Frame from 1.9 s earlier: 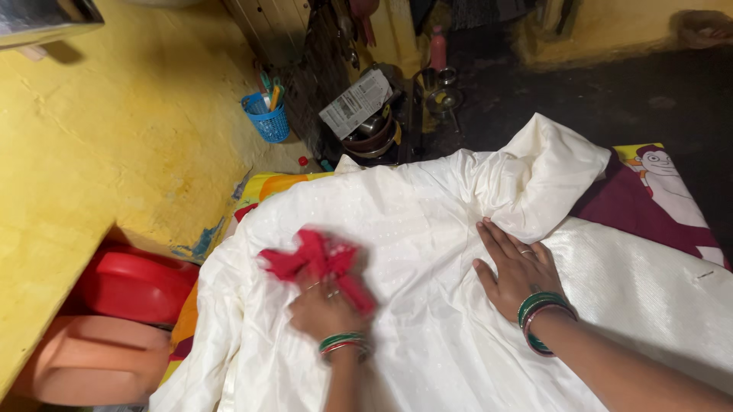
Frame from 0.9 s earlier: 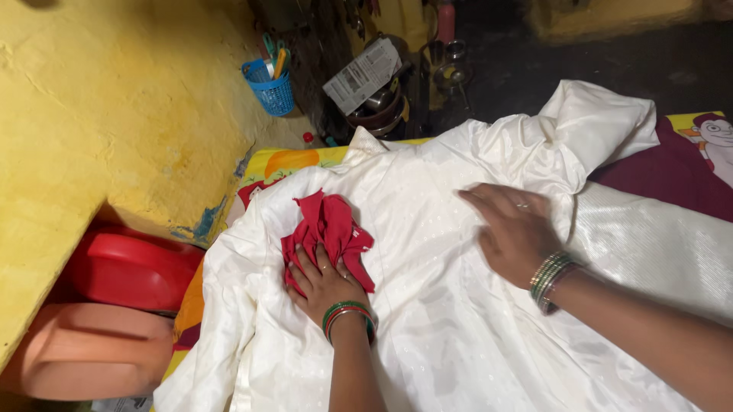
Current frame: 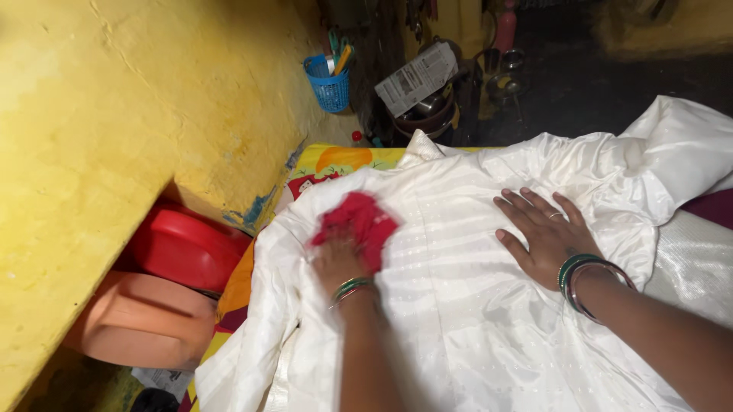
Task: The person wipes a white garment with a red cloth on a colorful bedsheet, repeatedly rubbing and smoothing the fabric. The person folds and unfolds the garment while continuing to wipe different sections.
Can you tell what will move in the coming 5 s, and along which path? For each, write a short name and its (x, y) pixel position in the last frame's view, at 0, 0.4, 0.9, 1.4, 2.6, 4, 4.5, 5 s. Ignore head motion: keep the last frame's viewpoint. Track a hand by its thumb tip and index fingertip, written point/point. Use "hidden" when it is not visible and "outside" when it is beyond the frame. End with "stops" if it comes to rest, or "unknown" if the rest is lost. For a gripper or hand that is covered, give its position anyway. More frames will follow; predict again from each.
red cloth: (355, 225) (425, 234) (290, 325) (489, 291) (353, 341) (354, 359) outside outside
white satin garment: (458, 292) (458, 292) (458, 292) (458, 292) (455, 279) (462, 300) (463, 309) (472, 327)
left hand: (359, 244)/(349, 228) (438, 263)/(420, 234) (291, 375)/(274, 351) (482, 358)/(464, 307) outside outside/(266, 384) outside/(270, 405) outside
right hand: (501, 235)/(497, 197) (495, 235)/(495, 195) (496, 228)/(499, 193) (505, 237)/(486, 188) (392, 359)/(376, 331) (326, 406)/(325, 362) outside outside

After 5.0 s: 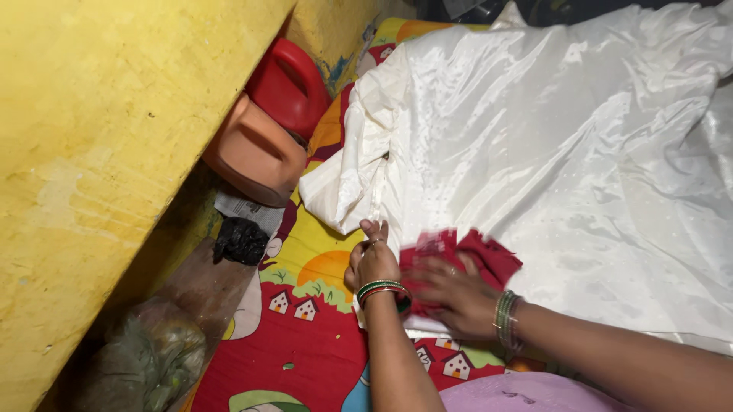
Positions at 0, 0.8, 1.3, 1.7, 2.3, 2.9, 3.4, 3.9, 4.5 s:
red cloth: (458, 265) (547, 236) (479, 205) (533, 141) (461, 156) (478, 113) (575, 50) (518, 136) (519, 181)
white satin garment: (544, 177) (522, 172) stops
left hand: (373, 221)/(386, 226) (472, 230)/(458, 203) (396, 203)/(396, 190) (426, 206)/(385, 188) (446, 205)/(430, 187) (436, 130)/(421, 116) (438, 131)/(410, 113) (464, 170)/(439, 148) (493, 206)/(469, 181)
right hand: (433, 314)/(408, 297) (527, 278)/(506, 252) (463, 226)/(449, 208) (519, 151)/(501, 135) (450, 163)/(435, 151) (435, 137)/(420, 115) (556, 47)/(549, 31) (496, 148)/(481, 122) (518, 188)/(504, 170)

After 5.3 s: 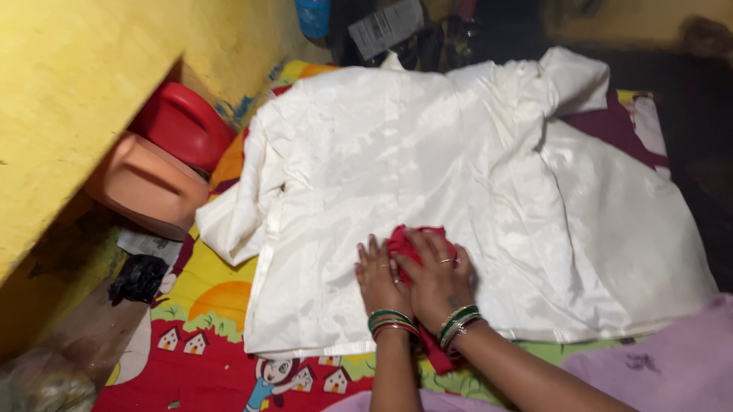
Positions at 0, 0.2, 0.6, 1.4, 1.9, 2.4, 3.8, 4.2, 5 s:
red cloth: (419, 263) (456, 264) (522, 270) (470, 249) (535, 231) (447, 228) (470, 243) (459, 271) (481, 362)
left hand: (392, 260)/(381, 236) (407, 273)/(386, 246) (406, 271)/(399, 246) (420, 267)/(405, 244) (430, 267)/(415, 240) (427, 257)/(410, 241) (420, 238)/(401, 231) (432, 266)/(412, 261) (465, 258)/(444, 251)
right hand: (419, 275)/(403, 251) (463, 273)/(440, 254) (535, 270)/(514, 250) (477, 258)/(460, 227) (546, 223)/(526, 203) (456, 230)/(433, 207) (494, 251)/(479, 231) (493, 289)/(470, 272) (524, 255)/(506, 243)

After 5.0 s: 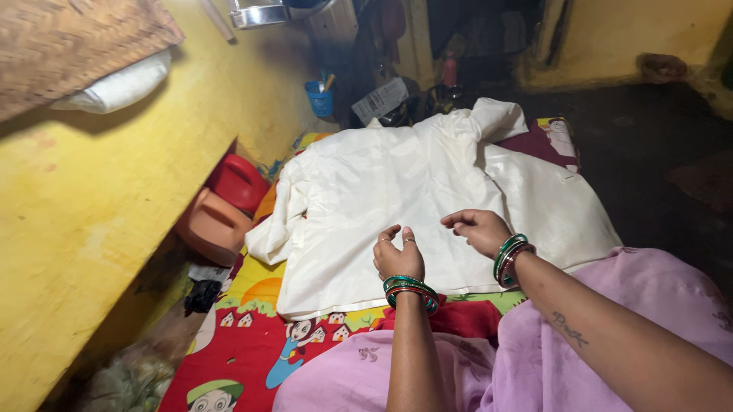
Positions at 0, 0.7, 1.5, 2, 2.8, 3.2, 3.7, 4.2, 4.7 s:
white satin garment: (418, 208) (418, 208) (414, 218) (403, 221) (382, 230) (380, 237) (381, 235) (383, 224) (370, 241)
left hand: (406, 229)/(397, 230) (442, 218)/(435, 218) (441, 211)/(439, 211) (445, 207)/(420, 204) (374, 219)/(368, 229) (333, 269)/(330, 267) (375, 256)/(375, 244) (361, 201)/(339, 210) (334, 279)/(341, 274)
right hand: (456, 229)/(444, 224) (516, 192)/(514, 183) (472, 203)/(470, 193) (477, 252)/(466, 256) (423, 232)/(413, 214) (412, 220)/(408, 221) (435, 210)/(451, 202) (407, 255)/(400, 234) (383, 239)/(378, 233)

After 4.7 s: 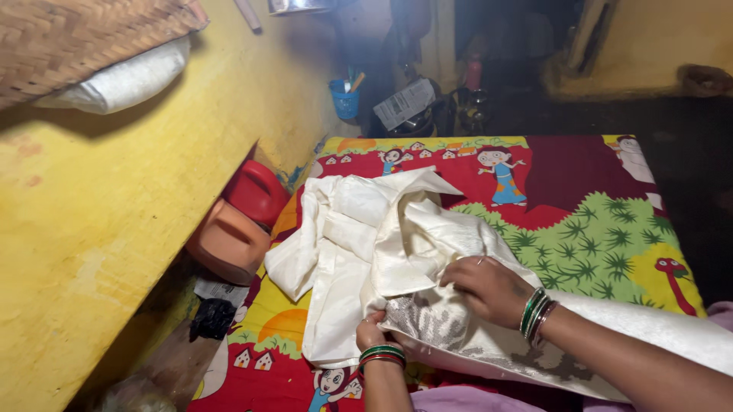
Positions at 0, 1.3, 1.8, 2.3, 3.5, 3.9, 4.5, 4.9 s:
white satin garment: (418, 269) (407, 270) (403, 271) (401, 268) (389, 264) stops
left hand: (374, 309)/(381, 302) (399, 288)/(403, 295) (414, 281)/(412, 284) (374, 289)/(376, 296) (426, 276)/(418, 272) (430, 288)/(424, 276) (415, 282)/(400, 271) (443, 278)/(439, 286)
right hand: (454, 281)/(446, 272) (477, 274)/(470, 268) (456, 283)/(461, 280) (457, 247)/(444, 235) (455, 266)/(449, 262) (461, 269)/(460, 269) (488, 222)/(487, 217) (461, 269)/(467, 269)

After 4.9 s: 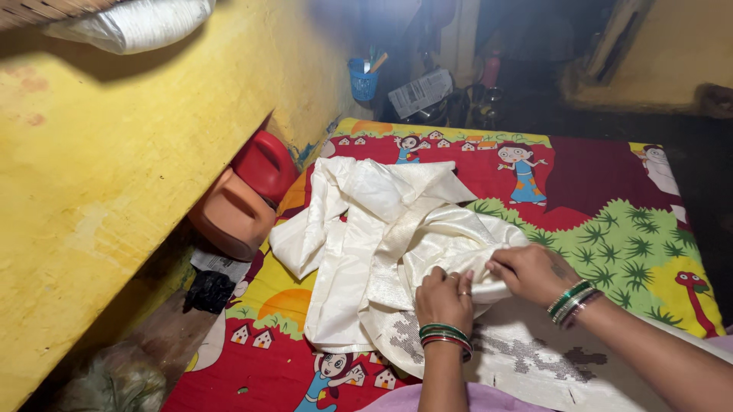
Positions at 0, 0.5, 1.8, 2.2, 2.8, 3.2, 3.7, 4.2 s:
left hand: (469, 275)/(462, 283) (462, 300)/(454, 280) (460, 263)/(457, 275) (472, 270)/(470, 289) (428, 262)/(430, 263) (505, 270)/(480, 260) (479, 262)/(473, 270) (487, 276)/(481, 283)
right hand: (488, 268)/(493, 268) (480, 279)/(476, 273) (481, 285)/(469, 272) (498, 283)/(497, 282) (568, 201)/(559, 200) (533, 248)/(519, 249) (526, 269)/(514, 254) (511, 307)/(510, 294)

